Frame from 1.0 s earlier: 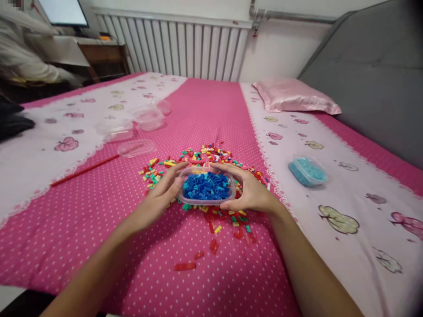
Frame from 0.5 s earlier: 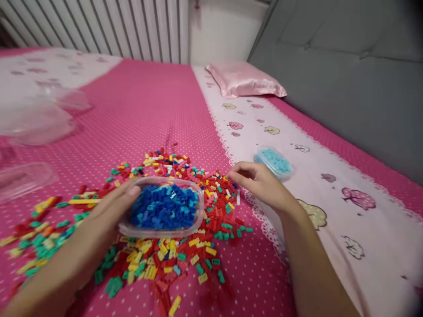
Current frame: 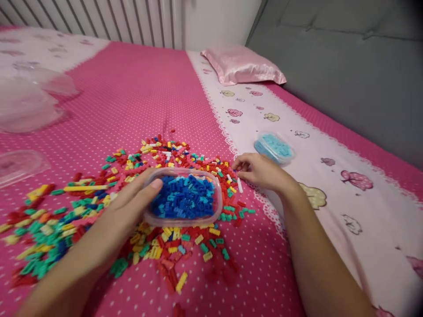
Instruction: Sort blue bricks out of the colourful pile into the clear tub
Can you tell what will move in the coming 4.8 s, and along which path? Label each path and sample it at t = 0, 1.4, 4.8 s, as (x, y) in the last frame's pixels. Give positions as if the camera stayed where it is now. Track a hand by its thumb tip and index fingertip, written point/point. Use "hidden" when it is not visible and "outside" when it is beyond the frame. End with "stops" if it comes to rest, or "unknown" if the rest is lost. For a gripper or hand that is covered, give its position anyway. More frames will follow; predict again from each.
clear tub of dark blue bricks: hidden (137, 170) (147, 187)
right hand: (239, 174)/(233, 173) (226, 130)/(210, 137) (163, 179)/(160, 170)

